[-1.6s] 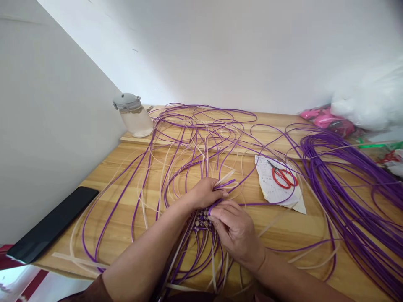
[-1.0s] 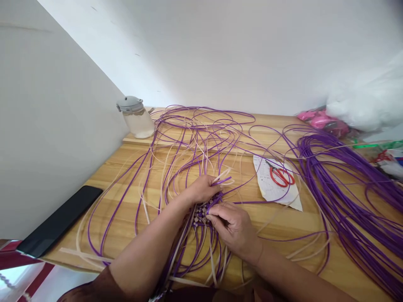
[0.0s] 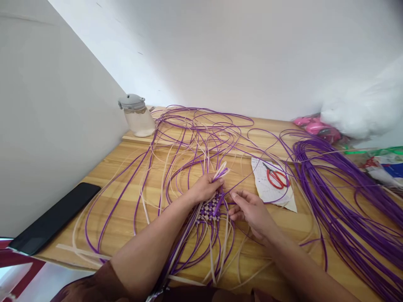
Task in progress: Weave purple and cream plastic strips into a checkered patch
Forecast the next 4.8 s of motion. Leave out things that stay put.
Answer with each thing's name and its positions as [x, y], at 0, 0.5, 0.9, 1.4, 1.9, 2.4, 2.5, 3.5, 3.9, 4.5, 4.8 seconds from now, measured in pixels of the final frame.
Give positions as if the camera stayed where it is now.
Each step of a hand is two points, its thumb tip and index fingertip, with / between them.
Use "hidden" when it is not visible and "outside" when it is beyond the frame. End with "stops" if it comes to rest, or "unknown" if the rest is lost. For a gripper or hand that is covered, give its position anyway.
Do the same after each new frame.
bunch of plastic strips: [219, 174] [222, 176] [221, 178] [223, 182] [224, 183] [223, 182] stops
left hand: [226, 179]/[224, 189] [226, 179]/[225, 188] [229, 185]/[228, 189] [230, 197]/[228, 196] [231, 194]/[229, 196] [231, 193]/[228, 196] [231, 192]/[226, 197] [231, 195]/[227, 197] [231, 191]/[225, 196] [226, 184]/[220, 193] [229, 192]/[226, 195]
right hand: [230, 192]/[232, 196] [221, 191]/[223, 197] [224, 194]/[227, 199] [227, 188]/[228, 198] [240, 181]/[240, 190] [230, 186]/[232, 192] [231, 184]/[234, 192] [227, 185]/[227, 189] [231, 183]/[231, 190] [227, 195]/[231, 203] [226, 191]/[229, 199]

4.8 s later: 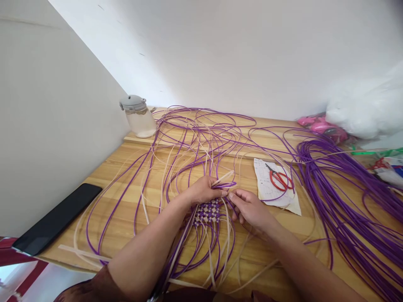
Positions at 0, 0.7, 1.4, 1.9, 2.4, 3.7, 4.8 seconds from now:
purple and cream woven patch: [208, 211] [209, 214] [208, 212] [206, 211] [210, 213] [215, 219] [216, 219]
bunch of plastic strips: [223, 182] [226, 185] [220, 177] [213, 165] [215, 165] [221, 179] [218, 171]
left hand: [229, 194]/[226, 197] [229, 196]/[223, 199] [222, 183]/[220, 191] [215, 168]/[216, 178] [221, 170]/[222, 181] [226, 175]/[224, 184] [227, 172]/[225, 183]
right hand: [227, 194]/[230, 201] [232, 181]/[235, 188] [219, 192]/[228, 200] [227, 190]/[229, 195] [243, 182]/[245, 193] [247, 169]/[248, 172] [248, 178]/[241, 174]

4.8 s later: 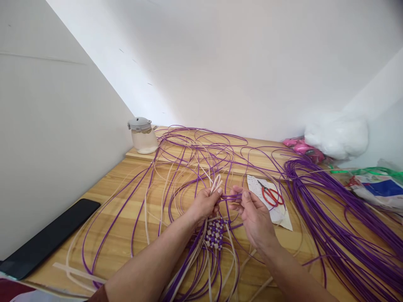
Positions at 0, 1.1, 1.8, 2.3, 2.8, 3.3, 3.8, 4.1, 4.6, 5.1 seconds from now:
purple and cream woven patch: [214, 233] [211, 232] [210, 237] [210, 234] [211, 228] [211, 230] [211, 231] [209, 227] stops
bunch of plastic strips: [215, 186] [222, 201] [225, 210] [220, 204] [217, 196] [218, 196] [220, 196] [216, 191] [212, 190] [211, 191]
long purple plastic strip: [233, 196] [256, 252] hidden hidden [242, 221] [237, 207] [237, 202] [235, 203] [230, 204] [226, 205]
left hand: [224, 187]/[222, 198] [221, 205]/[215, 212] [220, 217]/[223, 219] [224, 215]/[226, 215] [225, 212]/[222, 210] [228, 212]/[225, 212] [226, 210]/[226, 210] [224, 204]/[222, 205] [226, 203]/[218, 205] [222, 203]/[217, 202]
right hand: [242, 192]/[236, 189] [219, 209]/[220, 214] [228, 249]/[216, 228] [224, 245]/[215, 224] [230, 216]/[225, 213] [234, 204]/[225, 197] [234, 201]/[229, 200] [247, 200]/[236, 191] [226, 208]/[218, 196] [218, 209]/[213, 208]

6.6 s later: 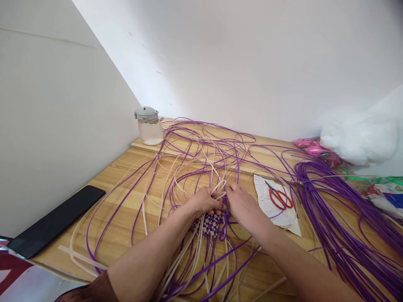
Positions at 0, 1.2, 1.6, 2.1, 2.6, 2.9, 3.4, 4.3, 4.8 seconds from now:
bunch of plastic strips: [219, 190] [217, 193] [218, 193] [218, 199] [216, 195] [216, 195] stops
long purple plastic strip: [227, 218] [226, 220] [226, 218] [228, 214] [226, 219] [225, 220] [226, 221] [242, 277] [258, 246]
left hand: [227, 208]/[222, 206] [227, 209]/[222, 205] [228, 205]/[225, 206] [224, 216]/[224, 209] [224, 215]/[221, 211] [227, 212]/[221, 210] stops
right hand: [232, 198]/[225, 192] [231, 210]/[225, 210] [228, 210]/[224, 210] [227, 211]/[224, 210] [229, 210]/[223, 208] [228, 211]/[223, 210] [230, 216]/[223, 209] [229, 275]/[230, 276] unknown

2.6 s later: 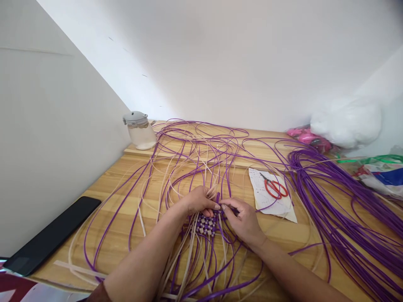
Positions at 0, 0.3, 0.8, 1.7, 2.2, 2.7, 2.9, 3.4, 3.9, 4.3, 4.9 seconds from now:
long purple plastic strip: [222, 214] [222, 216] [222, 216] [237, 268] [252, 237] [263, 212] [267, 204] [242, 224] [222, 211] [222, 211] [234, 202]
left hand: [221, 210]/[218, 207] [222, 207]/[217, 206] [221, 206]/[217, 205] [219, 207]/[217, 205] [220, 207]/[215, 202] [220, 207]/[214, 204] [219, 207]/[215, 206] [217, 206]/[214, 205] [216, 206]/[214, 208] [213, 198]/[212, 196] [223, 196]/[219, 198]
right hand: [225, 205]/[219, 204] [224, 206]/[219, 205] [226, 211]/[219, 204] [225, 267]/[227, 268] unknown

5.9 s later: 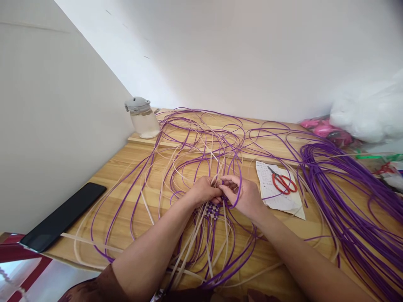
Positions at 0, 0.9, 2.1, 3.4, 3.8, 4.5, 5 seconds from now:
long purple plastic strip: [238, 193] [246, 197] [228, 195] [224, 190] [224, 188] [233, 197] [231, 195]
right hand: [224, 186]/[220, 179] [230, 194]/[223, 187] [220, 183]/[224, 188] [221, 180]/[226, 184] [220, 183]/[225, 189] [235, 197]/[235, 201] [235, 195]/[236, 199]

